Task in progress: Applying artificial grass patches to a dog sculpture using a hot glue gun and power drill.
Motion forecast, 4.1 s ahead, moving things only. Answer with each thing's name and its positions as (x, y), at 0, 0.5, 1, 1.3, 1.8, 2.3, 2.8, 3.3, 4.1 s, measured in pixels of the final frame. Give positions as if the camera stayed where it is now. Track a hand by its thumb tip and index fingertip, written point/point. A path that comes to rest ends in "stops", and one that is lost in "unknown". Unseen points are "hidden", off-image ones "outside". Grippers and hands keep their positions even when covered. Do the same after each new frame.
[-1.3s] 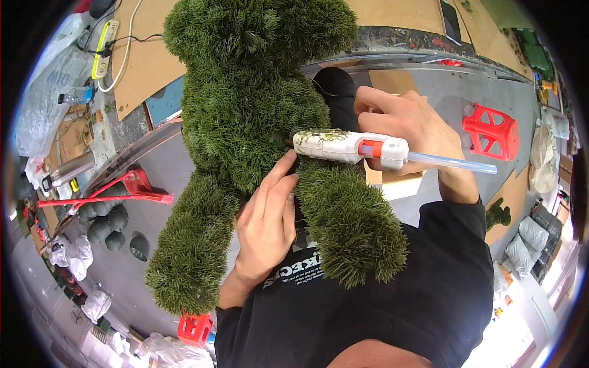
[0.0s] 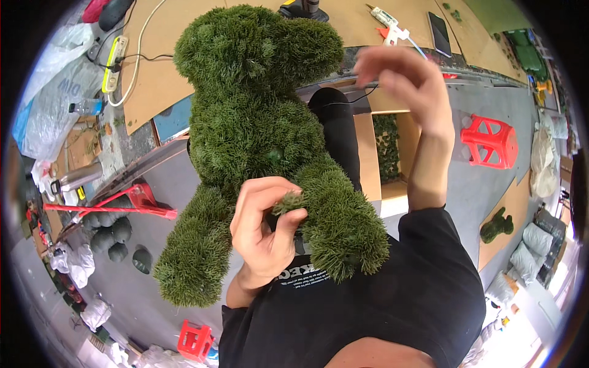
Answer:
small artificial grass patch: (290, 202) (297, 189) (295, 172) (305, 176) (292, 154) (297, 155) (294, 156) (287, 158) hidden
left hand: (304, 204)/(286, 187) (318, 198)/(299, 179) (295, 181)/(278, 169) (300, 188)/(284, 169) (298, 208)/(299, 189) (296, 205)/(295, 184) (297, 204)/(292, 185) (293, 207)/(293, 189) (292, 247)/(293, 230)
right hand: (379, 81)/(368, 58) (317, 211)/(297, 177) (305, 174)/(295, 162) (307, 183)/(295, 163) (295, 154)/(294, 150) (300, 149)/(304, 145) (298, 153)/(303, 147) (294, 154)/(306, 147) (284, 135)/(314, 141)

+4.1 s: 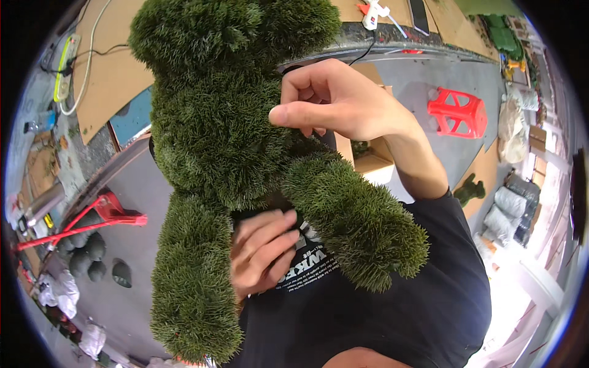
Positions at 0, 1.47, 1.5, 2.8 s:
grass-covered dog sculpture: (221, 129) (219, 121) (218, 122) (240, 127)
left hand: (288, 247)/(289, 231) (215, 210)/(243, 177) (216, 210)/(244, 177) (211, 208)/(249, 175)
right hand: (268, 127)/(301, 129) (270, 158)/(296, 131) (271, 159)/(296, 131) (378, 20)/(382, 31)

